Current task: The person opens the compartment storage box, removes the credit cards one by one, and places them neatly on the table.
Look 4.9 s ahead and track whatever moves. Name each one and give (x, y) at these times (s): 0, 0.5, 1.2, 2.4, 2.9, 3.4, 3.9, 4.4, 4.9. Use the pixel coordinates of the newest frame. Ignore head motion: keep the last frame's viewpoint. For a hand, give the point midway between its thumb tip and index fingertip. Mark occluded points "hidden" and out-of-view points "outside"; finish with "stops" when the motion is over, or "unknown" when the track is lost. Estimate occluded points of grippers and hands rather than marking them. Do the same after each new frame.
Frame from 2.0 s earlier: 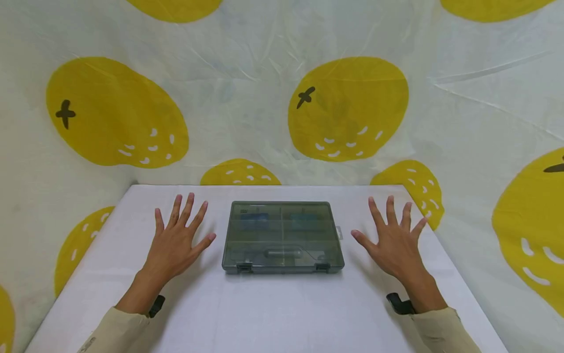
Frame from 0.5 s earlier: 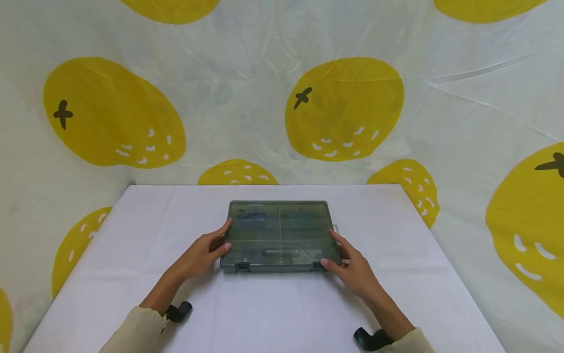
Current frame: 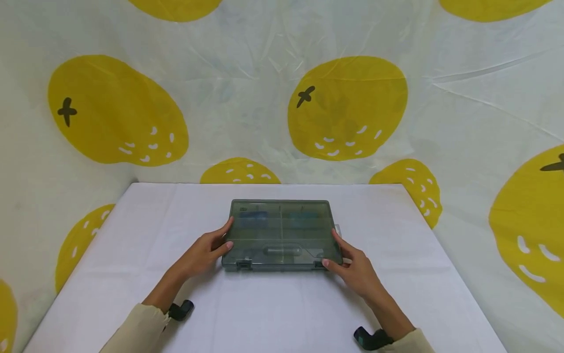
right hand: (333, 247) (333, 249) (335, 254) (303, 252) (261, 250) (251, 247) (249, 248) (248, 248) (249, 255)

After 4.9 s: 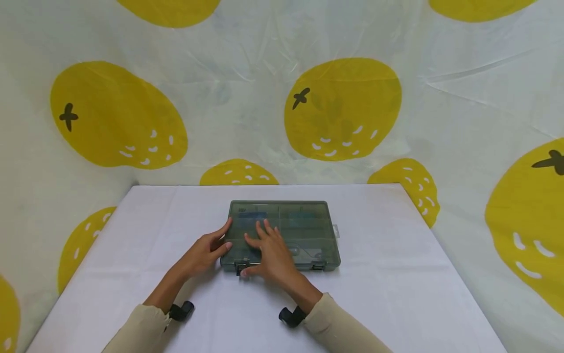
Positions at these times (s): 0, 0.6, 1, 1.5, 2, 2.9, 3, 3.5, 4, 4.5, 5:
translucent gray storage box lid: (280, 231) (280, 231) (280, 231) (280, 232) (280, 229) (276, 201) (277, 197) (279, 186) (280, 177) (280, 171) (278, 170)
right hand: (247, 255) (250, 255) (273, 258) (307, 260) (312, 256) (329, 198) (332, 191) (344, 168) (345, 155) (338, 159) (332, 162)

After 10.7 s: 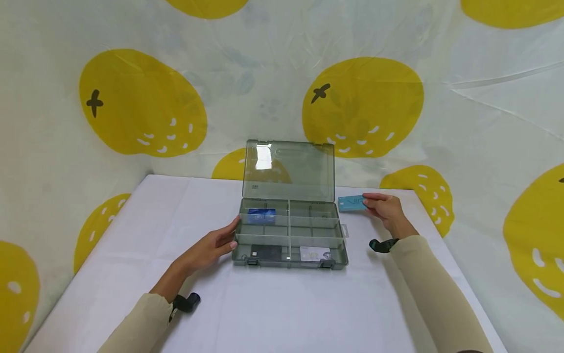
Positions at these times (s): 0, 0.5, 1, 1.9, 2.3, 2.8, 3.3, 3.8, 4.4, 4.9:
right hand: (371, 198) (374, 203) (364, 198) (295, 193) (278, 196) (266, 200) (261, 201) (261, 200) (265, 201) (263, 205)

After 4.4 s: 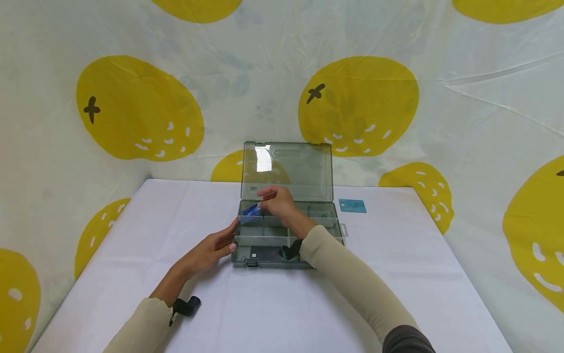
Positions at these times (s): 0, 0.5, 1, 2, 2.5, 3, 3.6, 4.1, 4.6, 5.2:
dark blue credit card: (255, 213) (255, 211) (254, 206) (296, 196) (324, 198) (343, 205) (354, 213) (356, 220) stops
right hand: (263, 202) (261, 206) (268, 201) (313, 192) (341, 195) (361, 202) (372, 210) (375, 215) (378, 216) (361, 212)

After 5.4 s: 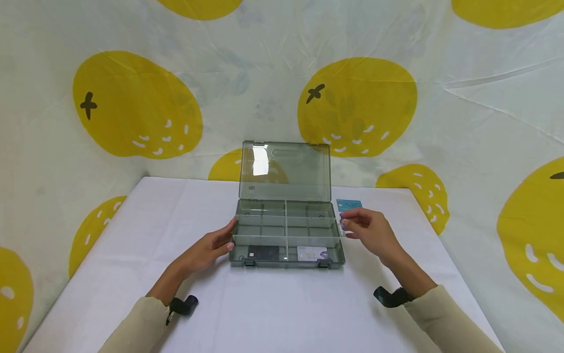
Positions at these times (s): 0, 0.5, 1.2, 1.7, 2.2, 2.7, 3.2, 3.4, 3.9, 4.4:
white credit card: (312, 254) (312, 254) (309, 254) (302, 254) (302, 252) (302, 250) (302, 250) (302, 249) (317, 240) (344, 230)
right hand: (348, 220) (330, 237) (312, 243) (313, 241) (318, 237) (316, 240) (312, 245) (316, 246) (336, 235) (362, 226)

